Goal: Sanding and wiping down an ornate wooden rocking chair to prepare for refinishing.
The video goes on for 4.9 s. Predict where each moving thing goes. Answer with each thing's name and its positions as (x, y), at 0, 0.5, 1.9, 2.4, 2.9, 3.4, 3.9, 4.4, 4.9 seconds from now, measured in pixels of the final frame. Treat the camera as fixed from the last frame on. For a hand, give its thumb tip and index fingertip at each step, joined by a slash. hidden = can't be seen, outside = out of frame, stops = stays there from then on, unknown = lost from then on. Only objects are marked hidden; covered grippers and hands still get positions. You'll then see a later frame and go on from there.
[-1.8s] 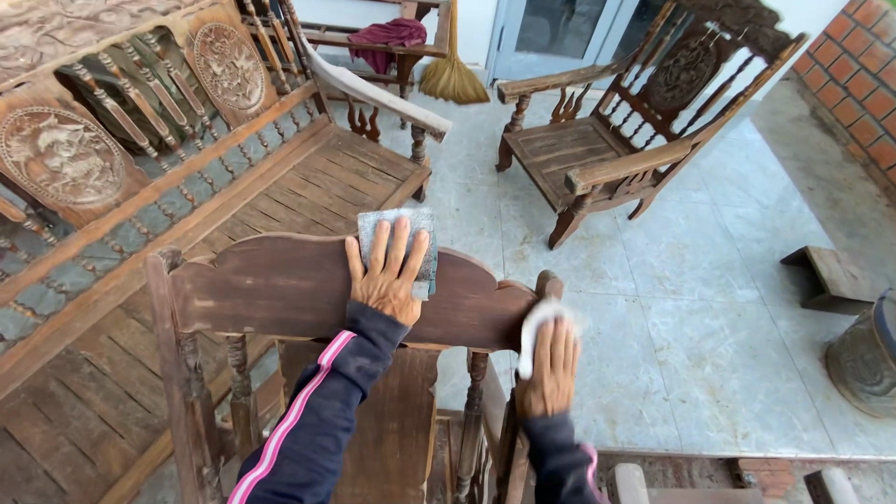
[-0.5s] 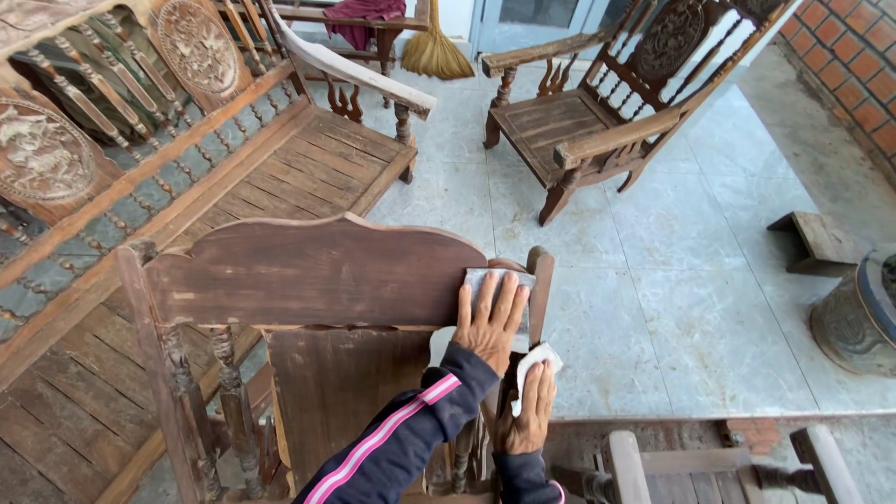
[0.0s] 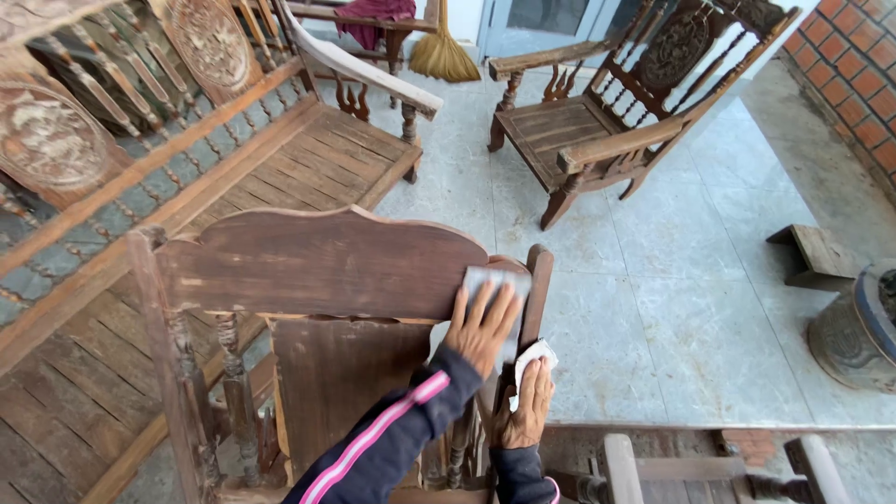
gray sandpaper sheet: (494, 300) (158, 275) (148, 292) (149, 295) (152, 296) (149, 287) (131, 293) (146, 291) (144, 297)
white folded sanding sheet: (533, 368) (493, 324) (411, 299) (443, 286) (447, 266) (478, 276) (400, 377) (417, 474) (395, 482)
left hand: (488, 331)/(513, 295) (202, 307)/(185, 262) (149, 284)/(151, 282) (151, 283)/(152, 280) (155, 284)/(152, 286) (149, 281)/(147, 280) (132, 282)/(129, 274) (147, 286)/(143, 281) (144, 288)/(143, 284)
right hand: (511, 387)/(537, 362) (491, 356)/(504, 318) (389, 323)/(405, 286) (410, 304)/(430, 275) (410, 271)/(431, 245) (444, 290)/(459, 261) (378, 401)/(400, 368) (399, 484)/(418, 451) (394, 491)/(388, 456)

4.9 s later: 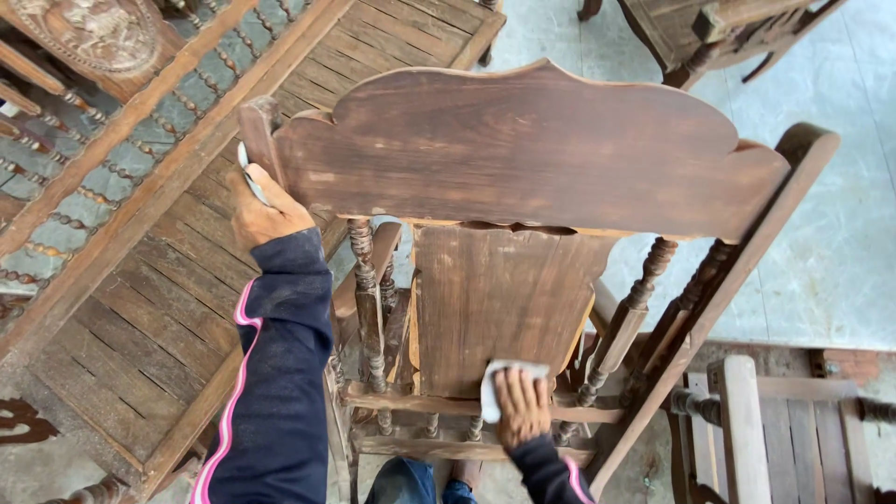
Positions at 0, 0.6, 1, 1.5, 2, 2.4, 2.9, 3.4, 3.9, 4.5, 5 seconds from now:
white folded sanding sheet: (511, 386) (481, 399) (494, 258) (455, 251) (421, 324) (420, 398) (431, 385) (431, 334) (429, 271) (458, 293) (489, 248)
left hand: (253, 165)/(246, 160) (250, 165)/(239, 154) (244, 163)/(233, 158) (252, 161)/(240, 156) (253, 163)/(235, 151) (253, 164)/(237, 156) (253, 164)/(240, 157) (252, 163)/(240, 159) (250, 165)/(236, 157) (249, 165)/(237, 152) (244, 161)/(232, 148)
right hand: (508, 394)/(503, 361) (482, 406)/(467, 374) (494, 296)/(474, 258) (455, 286)/(433, 248) (424, 346)/(408, 321) (426, 408)/(408, 380) (435, 392)/(411, 368) (431, 350)/(412, 321) (432, 298)/(408, 257) (456, 322)/(439, 281) (475, 290)/(477, 246)

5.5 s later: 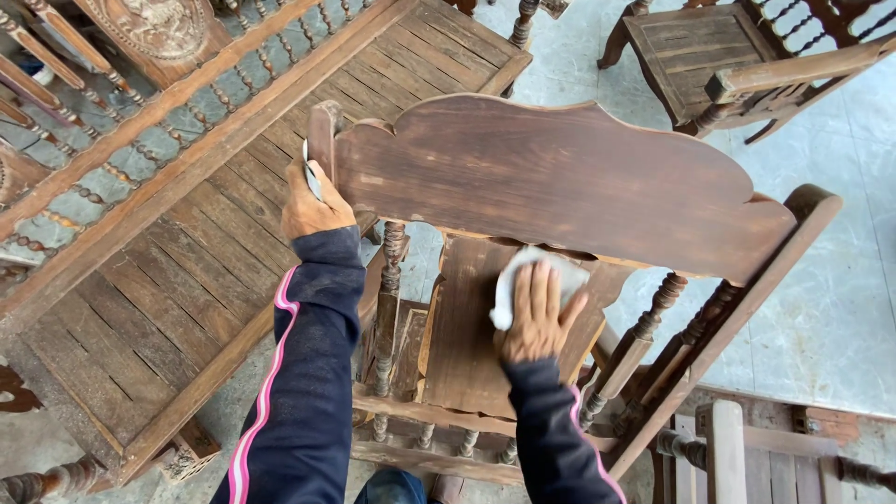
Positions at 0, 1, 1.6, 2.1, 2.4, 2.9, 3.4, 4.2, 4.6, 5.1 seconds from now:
white folded sanding sheet: (538, 286) (544, 381) (575, 359) (568, 359) (582, 318) (566, 299) (512, 284) (441, 397) (467, 287) (488, 286)
right hand: (518, 319)/(525, 277) (529, 400)/(542, 363) (550, 378)/(573, 345) (545, 376)/(564, 342) (559, 345)/(575, 305) (541, 326)/(550, 288) (499, 314)/(494, 278) (440, 406)/(425, 372) (464, 324)/(449, 281) (473, 324)/(478, 278)

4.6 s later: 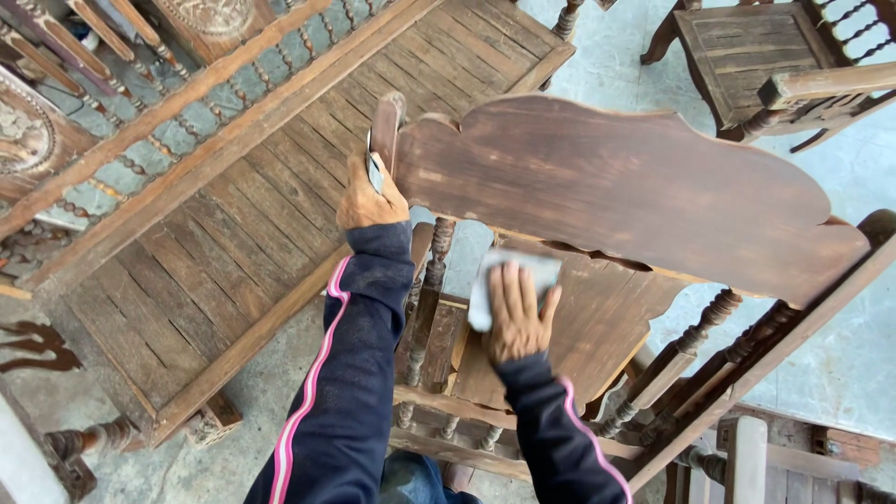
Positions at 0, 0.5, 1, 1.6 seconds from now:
gray sandpaper sheet: (374, 168) (380, 170) (385, 167) (398, 191)
white folded sanding sheet: (511, 286) (536, 287) (540, 304) (525, 394)
left hand: (378, 157)/(366, 147) (384, 156)/(372, 144) (391, 157)/(380, 142) (410, 204)/(394, 174)
right hand: (504, 322)/(494, 278) (516, 324)/(527, 279) (521, 325)/(536, 285) (534, 412)/(513, 375)

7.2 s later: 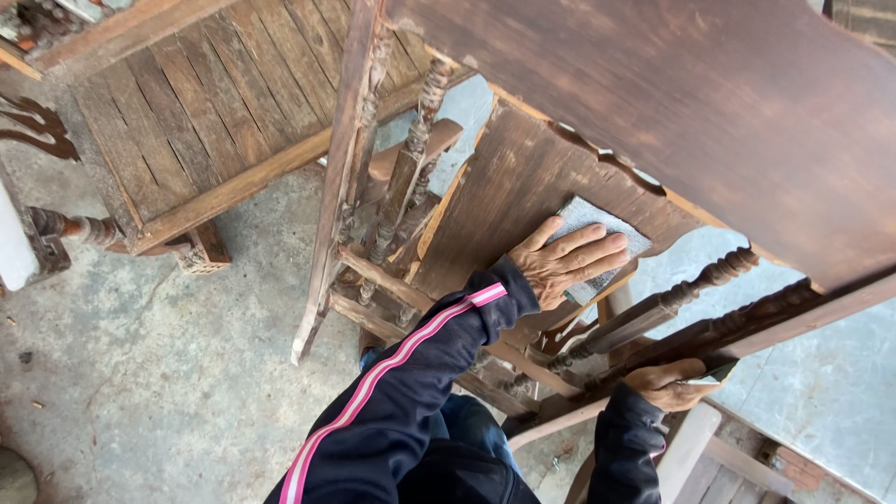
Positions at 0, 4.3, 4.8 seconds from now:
gray sandpaper sheet: (599, 245) (456, 293) (499, 291)
left hand: (567, 265)/(620, 264) (486, 296)/(456, 272) (508, 316)/(504, 279)

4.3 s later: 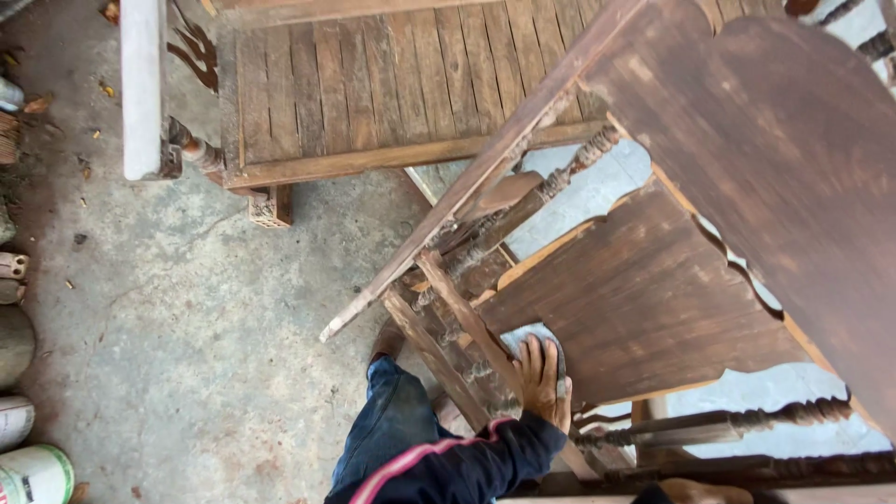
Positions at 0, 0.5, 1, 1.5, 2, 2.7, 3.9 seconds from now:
gray sandpaper sheet: (533, 354) (578, 369) (561, 86) (538, 139) (493, 168) (486, 159) (485, 164)
white folded sanding sheet: hidden hidden (834, 350) (830, 256) (646, 128) (621, 121) (598, 140)
left hand: (562, 368)/(540, 335) (579, 396)/(587, 359) (572, 132)/(569, 74) (548, 178)/(565, 133) (481, 194)/(505, 168) (474, 204)/(502, 161) (473, 205)/(503, 166)

